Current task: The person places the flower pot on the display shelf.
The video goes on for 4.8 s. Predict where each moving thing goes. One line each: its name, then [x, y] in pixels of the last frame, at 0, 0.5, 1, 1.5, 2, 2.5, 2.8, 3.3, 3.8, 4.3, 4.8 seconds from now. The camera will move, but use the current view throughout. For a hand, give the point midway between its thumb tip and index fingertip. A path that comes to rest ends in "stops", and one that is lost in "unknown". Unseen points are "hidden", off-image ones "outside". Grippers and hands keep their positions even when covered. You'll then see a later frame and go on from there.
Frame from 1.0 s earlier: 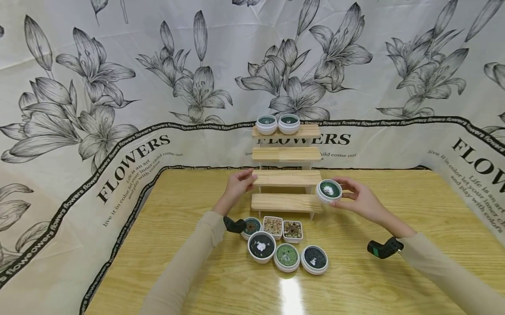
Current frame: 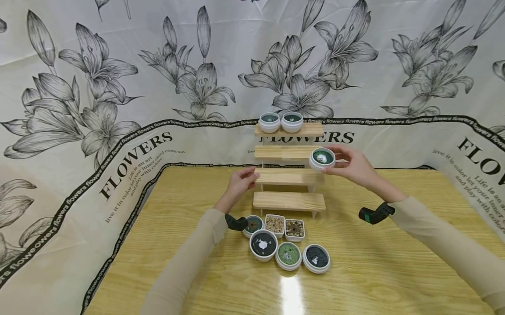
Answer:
round white pot with dark green top: [323, 159] [323, 142] [321, 131] [320, 124] [318, 122] stops
right hand: [329, 158] [330, 142] [329, 130] [327, 123] [325, 119] [325, 119] [325, 119] [324, 119] [327, 121] [332, 129] [335, 146]

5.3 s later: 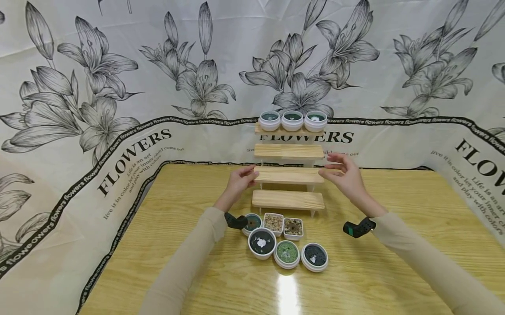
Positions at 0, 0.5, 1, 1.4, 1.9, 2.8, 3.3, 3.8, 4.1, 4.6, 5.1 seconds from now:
right hand: [331, 162] [325, 182] [324, 207] [326, 223] [327, 239] [324, 251] [322, 255] stops

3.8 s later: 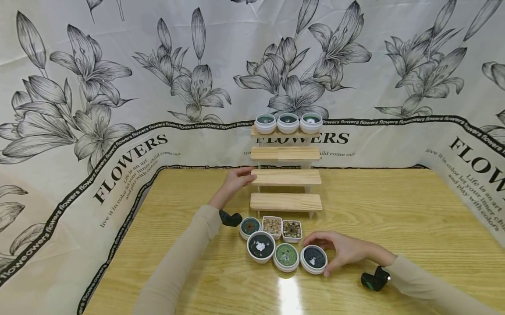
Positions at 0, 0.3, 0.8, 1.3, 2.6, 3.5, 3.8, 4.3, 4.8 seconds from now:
short white pot with black top: [313, 259] [313, 258] [314, 259] [313, 259] [318, 240] [311, 219] [308, 211] [307, 198] [300, 185]
right hand: [321, 258] [320, 258] [320, 258] [320, 259] [324, 239] [316, 218] [313, 210] [311, 198] [306, 184]

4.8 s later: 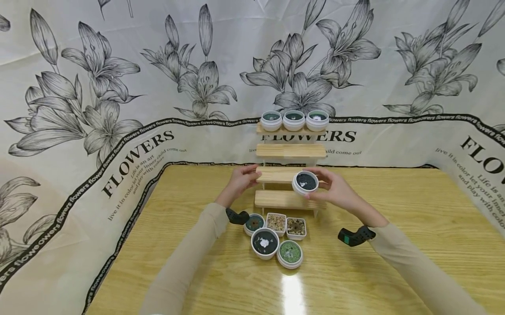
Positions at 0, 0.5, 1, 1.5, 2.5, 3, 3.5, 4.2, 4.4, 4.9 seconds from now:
short white pot with black top: [305, 183] [300, 167] [291, 157] [285, 149] [281, 144] stops
right hand: [311, 182] [306, 167] [296, 157] [291, 147] [288, 142] [290, 142] [294, 143] [296, 158] [296, 164] [295, 182]

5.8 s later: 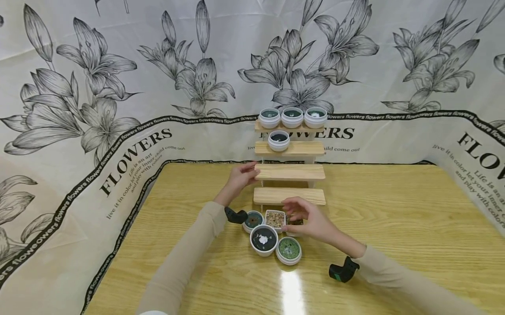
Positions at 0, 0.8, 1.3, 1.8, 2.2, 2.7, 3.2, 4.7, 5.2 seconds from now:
tall white pot with black top and white patch: [264, 240] [264, 240] [263, 242] [259, 244] [257, 246] [256, 246] [259, 244] [296, 218] [305, 202]
right hand: [290, 214] [278, 230] [274, 235] [269, 241] [264, 243] [264, 243] [265, 242] [301, 216] [310, 199]

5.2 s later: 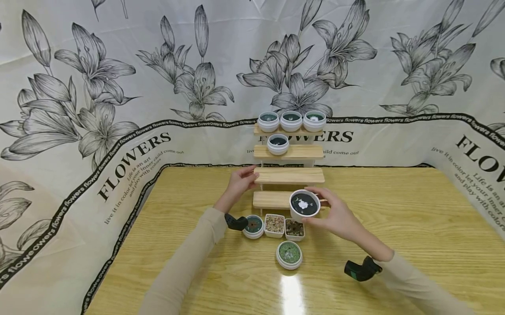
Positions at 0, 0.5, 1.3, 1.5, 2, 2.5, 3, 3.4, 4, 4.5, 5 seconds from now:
tall white pot with black top and white patch: [305, 206] [312, 187] [312, 160] [309, 153] [307, 143] [304, 143] stops
right hand: [310, 203] [318, 186] [318, 157] [316, 150] [313, 141] [311, 139] [313, 139] [313, 140] [319, 143] [317, 164] [316, 190]

